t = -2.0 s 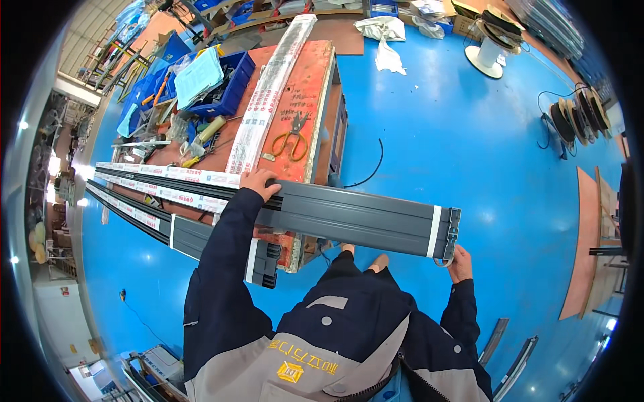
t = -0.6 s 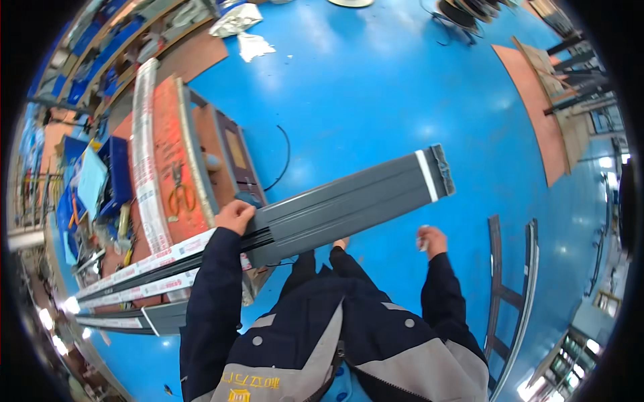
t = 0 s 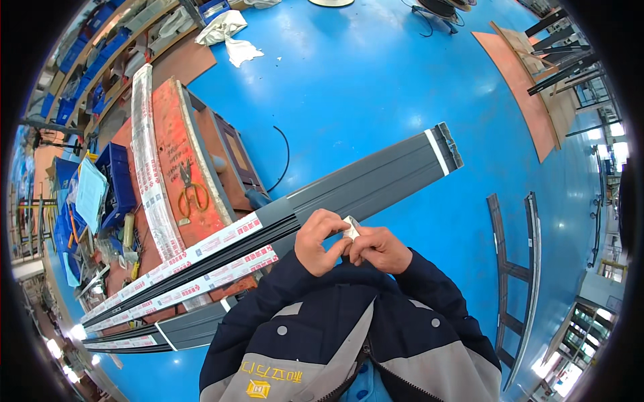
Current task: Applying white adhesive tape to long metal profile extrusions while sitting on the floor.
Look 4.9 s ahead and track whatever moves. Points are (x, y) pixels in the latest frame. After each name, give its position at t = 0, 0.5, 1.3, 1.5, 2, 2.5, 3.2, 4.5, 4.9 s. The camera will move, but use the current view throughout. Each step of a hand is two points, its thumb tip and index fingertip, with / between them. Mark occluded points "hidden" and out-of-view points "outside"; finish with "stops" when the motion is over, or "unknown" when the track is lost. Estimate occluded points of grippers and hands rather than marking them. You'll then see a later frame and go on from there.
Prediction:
roll of white tape: (352, 233) (313, 238) (299, 217) (293, 224) (304, 219) (306, 222) (305, 224) (321, 257) (326, 255)
left hand: (346, 240)/(348, 228) (267, 176)/(269, 176) (302, 181)/(300, 186) (304, 183)/(302, 188) (305, 185)/(303, 192) (301, 196)/(295, 181) (316, 236)/(300, 196) (311, 242)/(297, 206) (311, 241)/(300, 205)
right hand: (361, 254)/(352, 260) (321, 261)/(305, 260) (299, 232)/(284, 223) (294, 240)/(277, 233) (303, 238)/(289, 231) (305, 232)/(292, 225) (302, 231)/(290, 226) (317, 259)/(322, 245) (320, 255)/(324, 247)

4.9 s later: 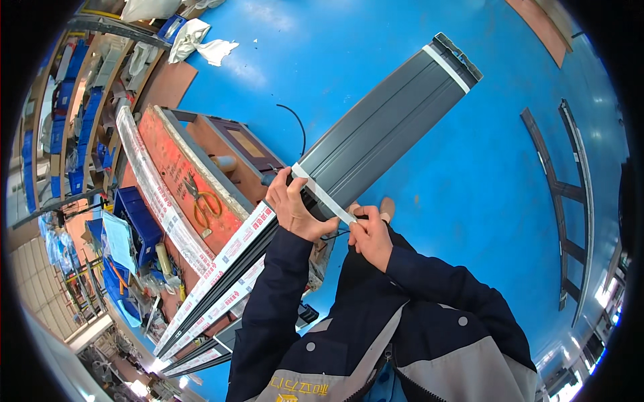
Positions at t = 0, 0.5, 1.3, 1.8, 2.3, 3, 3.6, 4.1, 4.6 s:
roll of white tape: (360, 223) (357, 215) (368, 210) (373, 208) (455, 211) (519, 242) (446, 226) (427, 223) (420, 226)
left hand: (337, 213)/(307, 177) (338, 215)/(310, 179) (332, 218)/(303, 181) (335, 211)/(321, 169) (397, 154)/(394, 137) (495, 261)/(513, 226) (427, 239)/(440, 238) (413, 240)/(416, 241) (406, 224)/(409, 223)
right hand: (352, 224)/(355, 215) (352, 205)/(351, 198) (333, 211)/(331, 188) (373, 215)/(374, 197) (454, 219)/(468, 196) (493, 256)/(526, 231) (434, 241)/(462, 208) (417, 237)/(433, 199) (415, 235)/(428, 198)

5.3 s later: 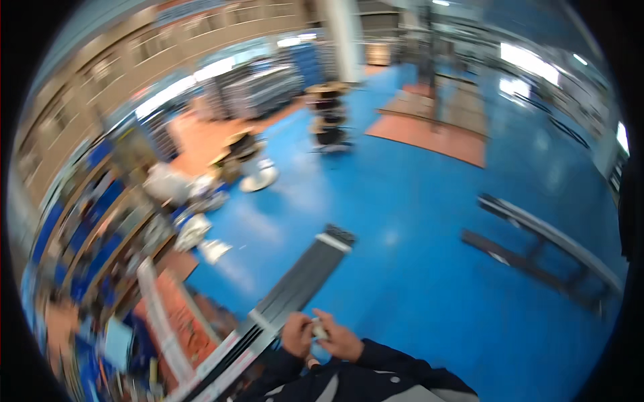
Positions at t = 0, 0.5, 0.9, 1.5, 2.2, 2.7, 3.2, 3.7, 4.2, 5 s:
roll of white tape: (319, 330) (308, 328) (304, 335) (297, 341) (277, 346) (257, 330) (247, 314) (252, 321) (257, 336) (285, 341)
left hand: (310, 325)/(309, 324) (296, 308)/(297, 307) (299, 329)/(302, 321) (284, 329)/(290, 327) (236, 311)/(238, 313) (257, 305)/(259, 309) (270, 319)/(270, 324) (276, 322)/(277, 325) (263, 310)/(267, 315) (279, 346)/(256, 315)
right hand: (319, 341)/(316, 314) (307, 341)/(311, 334) (303, 350)/(305, 342) (299, 356)/(302, 348) (273, 350)/(274, 345) (263, 343)/(257, 330) (250, 325)/(246, 315) (254, 333)/(251, 321) (262, 347)/(256, 333) (285, 351)/(283, 343)

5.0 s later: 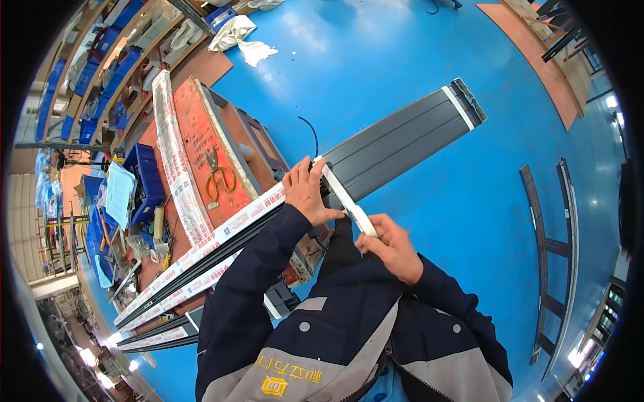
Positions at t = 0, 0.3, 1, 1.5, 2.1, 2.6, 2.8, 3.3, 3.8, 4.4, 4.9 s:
roll of white tape: (365, 224) (365, 232) (371, 236) hidden hidden (292, 155) (302, 151) (304, 140) (304, 148) (353, 224) (353, 217)
left hand: (337, 209)/(325, 160) (339, 209)/(328, 163) (340, 209)/(327, 177) (342, 214)/(326, 173) (304, 166)/(312, 161) (300, 156)/(303, 153) (313, 148)/(314, 147) (300, 158)/(294, 145) (344, 213)/(328, 178) (341, 207)/(322, 173) (341, 212)/(324, 173)
right hand: (363, 241)/(360, 223) (360, 245)/(359, 229) (366, 235)/(369, 241) (341, 206)/(337, 191) (331, 207)/(328, 206) (353, 217)/(351, 218) (364, 221)/(362, 218) (302, 135)/(298, 127) (304, 147)/(299, 137) (351, 223)/(354, 210) (351, 216)/(349, 217)

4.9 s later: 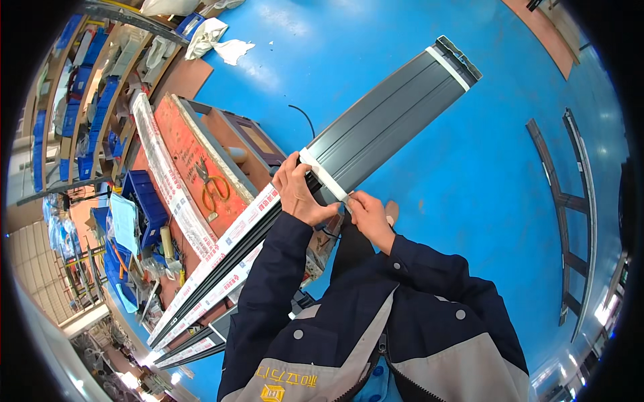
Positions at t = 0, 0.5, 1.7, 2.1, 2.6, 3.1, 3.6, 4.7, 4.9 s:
bundle of long dark grey metal profiles: (315, 186) (315, 186) (315, 186) (315, 186) (315, 186) (315, 186) (315, 186) (437, 97) (430, 100)
roll of white tape: (352, 204) hidden hidden hidden hidden hidden hidden (472, 93) (471, 94)
left hand: (338, 202)/(310, 166) (345, 204)/(318, 155) (317, 194)/(295, 165) (331, 184)/(306, 162) (336, 187)/(310, 150) (330, 187)/(308, 151) (323, 185)/(302, 147) (425, 56)/(419, 51) (423, 57)/(419, 52)
right hand: (350, 203)/(348, 205) (347, 202)/(345, 210) (334, 187)/(328, 190) (333, 175)/(325, 176) (409, 184)/(407, 185) (423, 226)/(422, 231) (437, 227)/(437, 229) (462, 91)/(464, 88) (461, 96)/(464, 92)

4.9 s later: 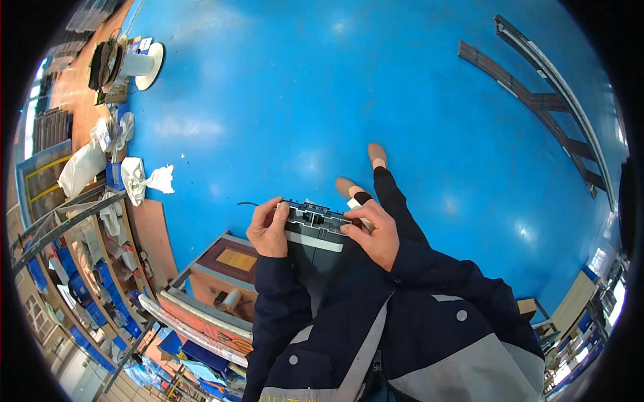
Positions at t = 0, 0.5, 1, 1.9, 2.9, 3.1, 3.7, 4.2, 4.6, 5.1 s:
bundle of long dark grey metal profiles: (316, 273) (314, 273) (315, 271) (314, 285) (317, 286) (316, 283) (315, 285) (310, 299) (246, 358) (259, 375)
roll of white tape: (358, 210) (359, 206) (362, 208) (361, 207) (369, 201) (372, 199) (362, 203) (357, 197) (357, 192) hidden
left hand: (286, 210)/(279, 201) (285, 216)/(280, 205) (287, 216)/(282, 206) (334, 236)/(333, 213) (333, 233)/(336, 211) unknown
right hand: (346, 231)/(348, 220) (347, 234)/(348, 220) (349, 237)/(350, 223) (346, 234)/(348, 220) (350, 235)/(350, 217) (351, 232)/(350, 216) (347, 238)/(349, 219) (345, 228)/(344, 215) (354, 222)/(351, 205) (366, 187)/(360, 170)

